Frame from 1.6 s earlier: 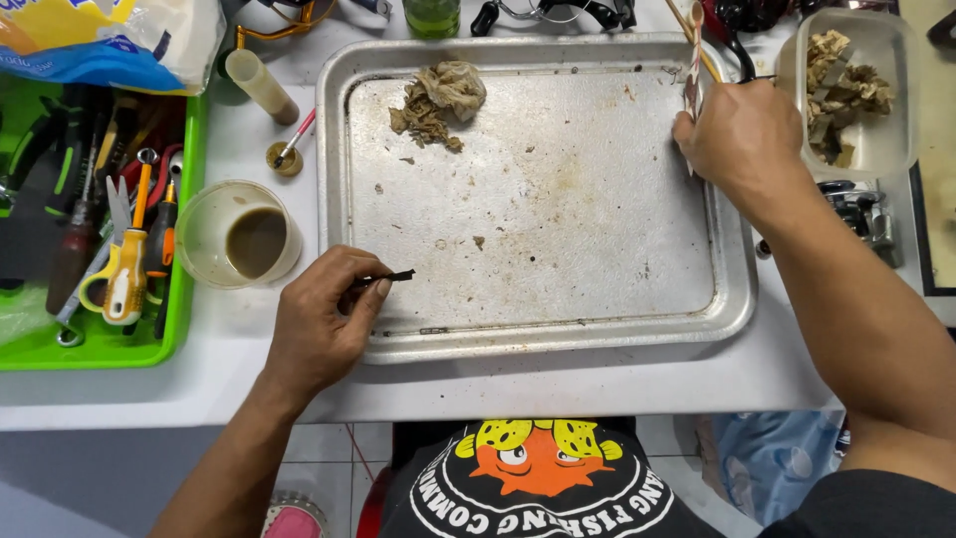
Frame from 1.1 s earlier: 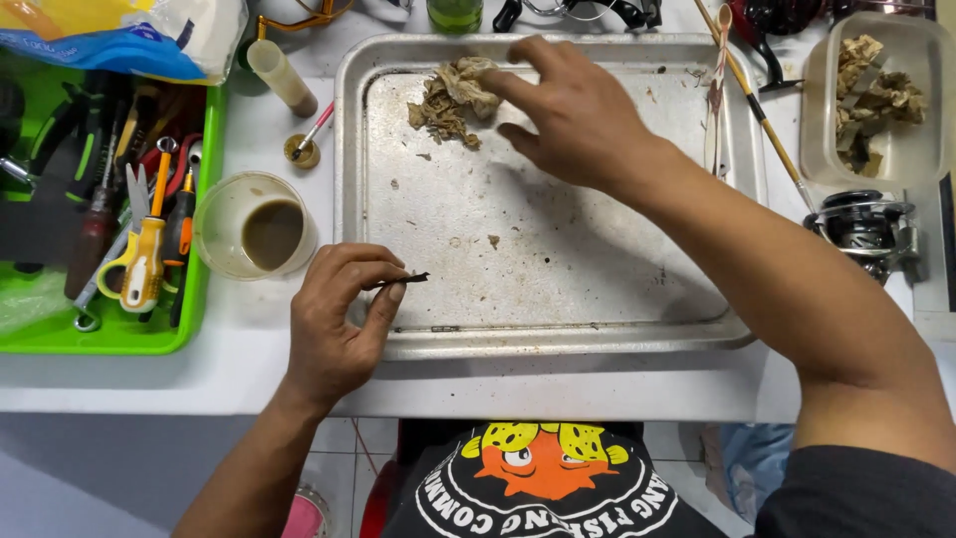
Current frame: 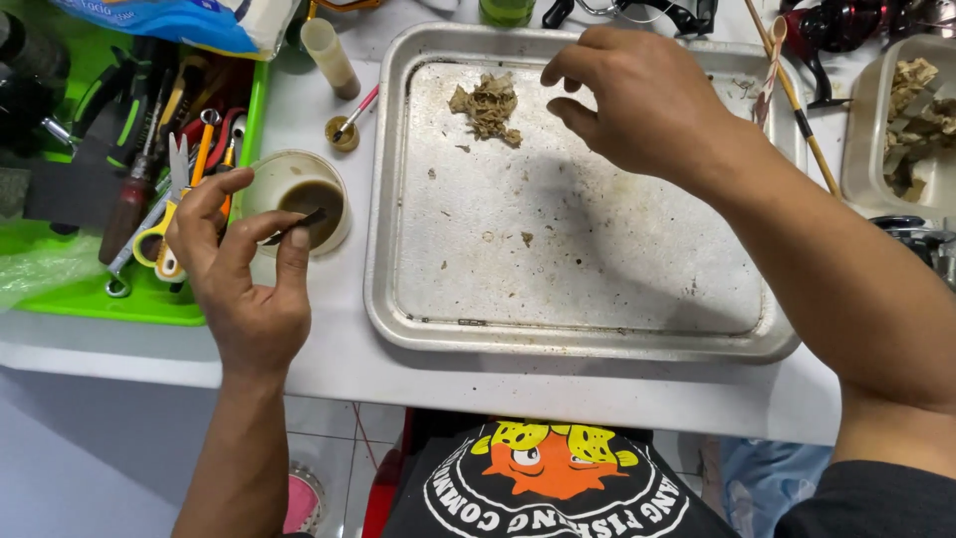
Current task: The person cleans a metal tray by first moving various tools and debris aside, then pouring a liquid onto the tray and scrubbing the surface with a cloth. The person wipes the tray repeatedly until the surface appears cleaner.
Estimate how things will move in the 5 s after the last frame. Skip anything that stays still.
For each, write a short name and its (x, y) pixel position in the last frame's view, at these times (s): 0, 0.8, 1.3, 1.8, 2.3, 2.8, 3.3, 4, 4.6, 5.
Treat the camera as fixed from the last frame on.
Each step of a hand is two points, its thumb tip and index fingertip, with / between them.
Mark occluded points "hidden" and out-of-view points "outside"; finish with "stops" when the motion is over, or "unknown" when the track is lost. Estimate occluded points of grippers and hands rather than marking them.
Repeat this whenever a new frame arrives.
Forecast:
crumpled beige wiping cloth: (626, 131) (640, 120) (640, 120) (623, 119) (661, 116) stops
shredded brown dirty tissue wad: (487, 109) (574, 42) hidden hidden hidden hidden hidden hidden hidden hidden
small flat black strip: (303, 223) (387, 253) (415, 251) (348, 256) (402, 287) (405, 290) (400, 283) (415, 301) (434, 339) (380, 327)
left hand: (299, 228)/(298, 222) (372, 253)/(380, 246) (398, 250)/(405, 242) (331, 258)/(332, 250) (392, 285)/(399, 279) (397, 288)/(404, 285) (382, 283)/(394, 281) (402, 300)/(412, 298) (416, 336)/(427, 334) (367, 322)/(378, 315)
right hand: (552, 106)/(549, 84) (586, 45)/(580, 36) outside (634, 122)/(634, 105) (601, 254)/(593, 244) (580, 293)/(543, 280) (485, 319)/(477, 321) (474, 312)/(458, 310) (442, 323)/(439, 310) (782, 153)/(781, 140)

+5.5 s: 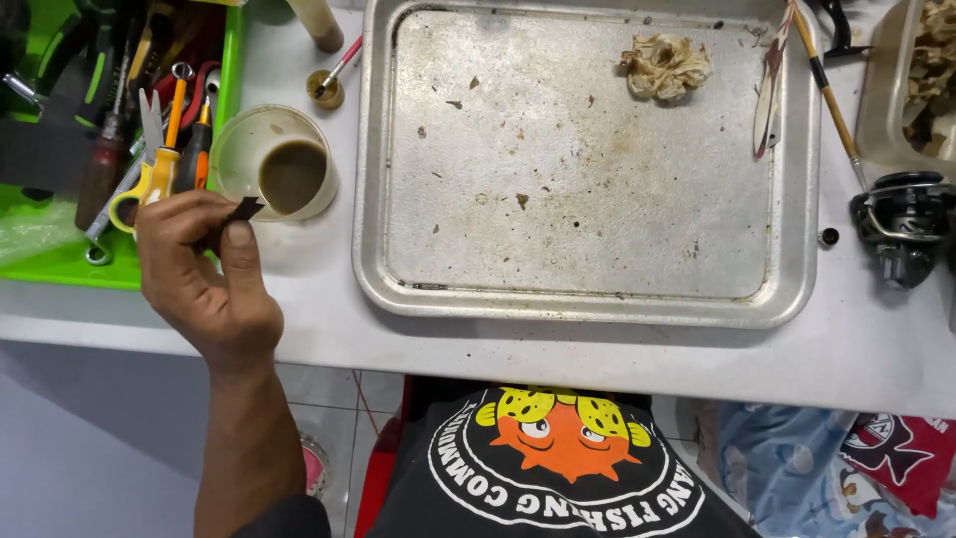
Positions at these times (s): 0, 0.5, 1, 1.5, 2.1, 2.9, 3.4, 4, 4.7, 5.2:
small flat black strip: (245, 209) (282, 216) (217, 202) (246, 217) (329, 195) (482, 93) (492, 124) (497, 133) stops
clear plastic cup of brown liquid: (276, 163) (276, 163) (276, 163) (279, 167) (361, 118) (560, 74) (590, 58) (596, 52) (597, 46) (600, 44)
left hand: (234, 220)/(234, 223) (266, 225)/(270, 219) (212, 218)/(209, 214) (241, 228)/(239, 217) (317, 203)/(328, 191) (471, 97)/(474, 91) (486, 131)/(491, 124) (496, 138)/(497, 133) stops
right hand: (893, 62)/(888, 64) (617, 234)/(619, 222) (411, 146)/(420, 115) (294, 126)/(334, 169) (394, 86)/(388, 107) (608, 52)/(583, 9) (638, 51)/outside (638, 56)/outside (643, 54)/outside (645, 54)/outside

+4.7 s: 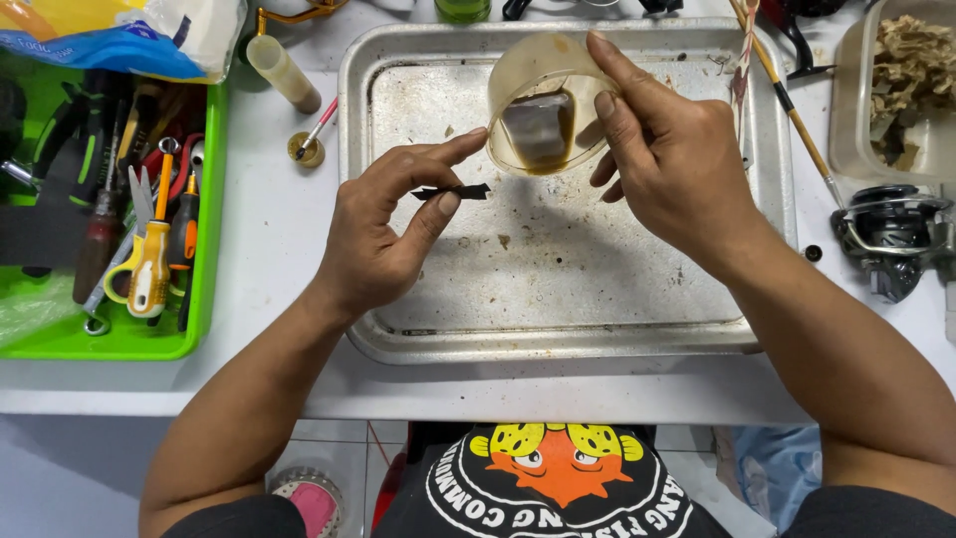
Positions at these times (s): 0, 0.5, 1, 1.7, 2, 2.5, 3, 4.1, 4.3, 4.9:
crumpled beige wiping cloth: (616, 106) (616, 106) (616, 106) (616, 106) (616, 106) (616, 106) (616, 103) (461, 182) (447, 176) (439, 185)
small flat black strip: (462, 191) (461, 192) (453, 185) (181, 237) (284, 293) (392, 322) (412, 314) (435, 305) stops
clear plastic cup of brown liquid: (547, 105) (548, 103) (548, 120) (284, 186) (253, 197) (261, 227) stops
left hand: (457, 196)/(462, 189) (457, 196)/(462, 189) (447, 190)/(451, 182) (158, 250)/(158, 227) (260, 305)/(274, 283) (378, 324)/(382, 318) (398, 315)/(403, 312) (421, 305)/(423, 305) (413, 304)/(419, 306) (397, 301)/(411, 298)
right hand: (595, 104)/(592, 38) (597, 104)/(593, 36) (594, 95)/(571, 69) (313, 142)/(333, 183) (313, 212)/(330, 239) (557, 178)/(537, 137) (630, 129)/(618, 81) (493, 204)/(479, 195) (480, 175)/(474, 172) (463, 199)/(462, 187)

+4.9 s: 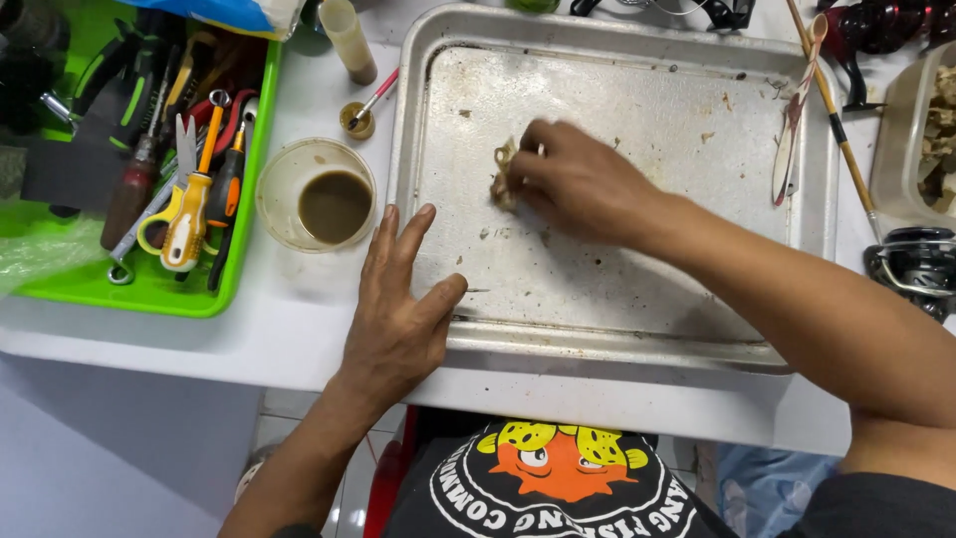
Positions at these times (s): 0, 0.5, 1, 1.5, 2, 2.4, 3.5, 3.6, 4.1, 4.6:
crumpled beige wiping cloth: (506, 176) (444, 67) (452, 106) (535, 188) (508, 298) (464, 260) (722, 152) (724, 155) (686, 94) (599, 248)
small flat black strip: (475, 291) (472, 290) (467, 285) (460, 280) (454, 276) (453, 272) stops
left hand: (440, 289)/(456, 287) (436, 291)/(454, 286) (445, 284)/(451, 282) (441, 279)/(447, 275) (437, 273)/(442, 271) (436, 269)/(440, 268) (430, 271)/(434, 276) (428, 271)/(435, 275) (428, 271)/(436, 279) (437, 267)/(438, 263)
right hand: (511, 194)/(510, 183) (433, 76)/(445, 81) (453, 126)/(451, 122) (540, 187)/(517, 176) (509, 288)/(488, 283) (466, 257)/(455, 254) (708, 174)/(703, 116) (716, 183)/(692, 127) (665, 108)/(666, 100) (579, 254)/(573, 248)

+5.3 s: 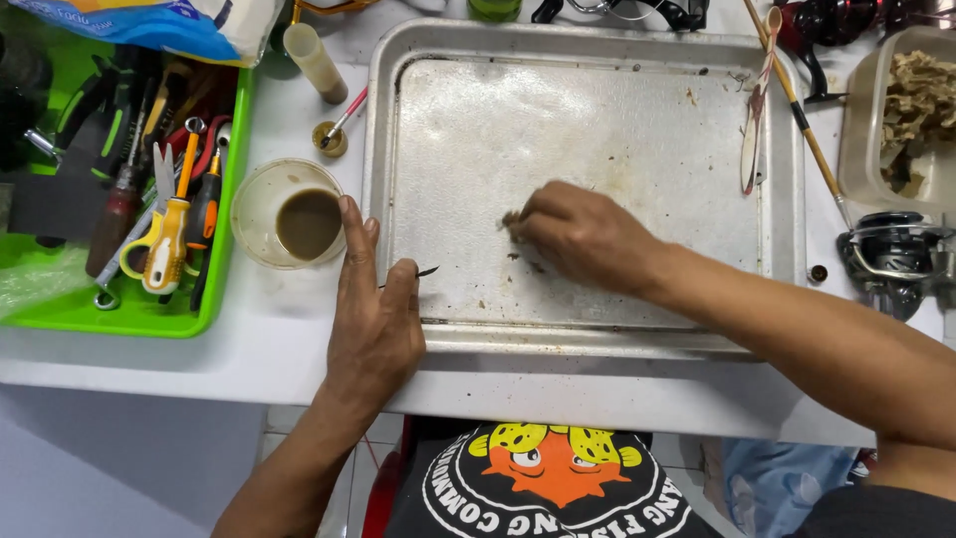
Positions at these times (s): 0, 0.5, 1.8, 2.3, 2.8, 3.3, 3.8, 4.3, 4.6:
crumpled beige wiping cloth: (514, 226) (504, 139) (607, 138) (626, 207) (673, 106) (663, 236) (679, 207) (613, 196) (627, 155)
left hand: (414, 275)/(416, 269) (408, 278)/(413, 277) (408, 280)/(415, 277) (414, 281)/(418, 274) (398, 288)/(413, 279) (410, 280)/(415, 272) (412, 281)/(417, 273) (411, 280)/(416, 272) (402, 283)/(414, 275)
right hand: (527, 235)/(525, 239) (506, 156)/(505, 156) (610, 152)/(607, 152) (638, 217)/(637, 216) (688, 100)/(680, 99) (674, 241)/(670, 243) (681, 207)/(677, 201) (622, 214)/(621, 209) (619, 149)/(618, 152)

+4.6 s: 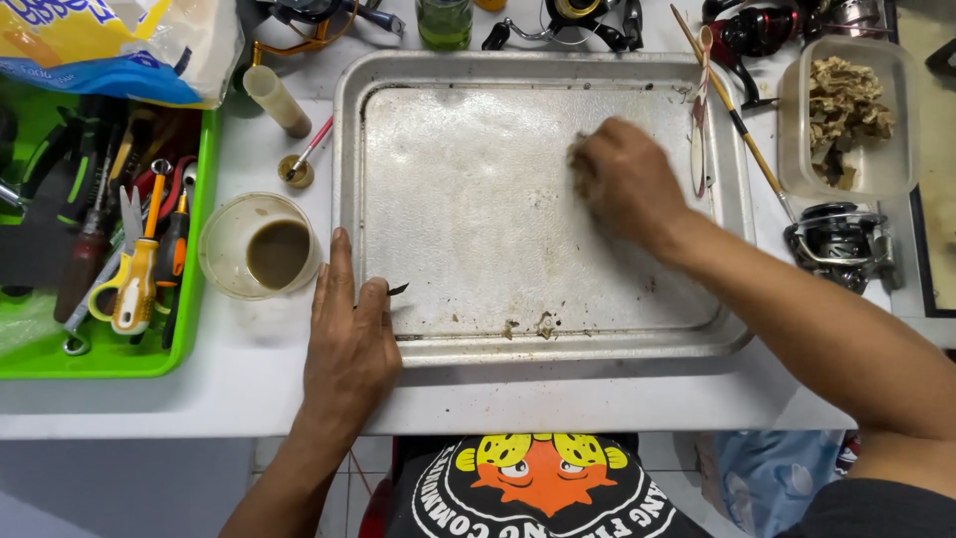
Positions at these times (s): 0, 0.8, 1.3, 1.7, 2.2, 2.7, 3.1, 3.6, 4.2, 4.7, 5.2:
crumpled beige wiping cloth: (581, 164) (610, 147) (605, 160) (654, 110) (624, 234) (536, 198) (598, 177) (649, 234) (533, 312) (606, 294) (520, 305)
right hand: (573, 160)/(573, 163) (630, 128)/(630, 116) (616, 158)/(613, 137) (669, 100)/(670, 105) (639, 246)/(641, 238) (546, 218)/(545, 215) (607, 196)/(603, 197) (657, 252)/(653, 247) (550, 313)/(549, 314) (618, 298)/(615, 302) (533, 311)/(529, 318)

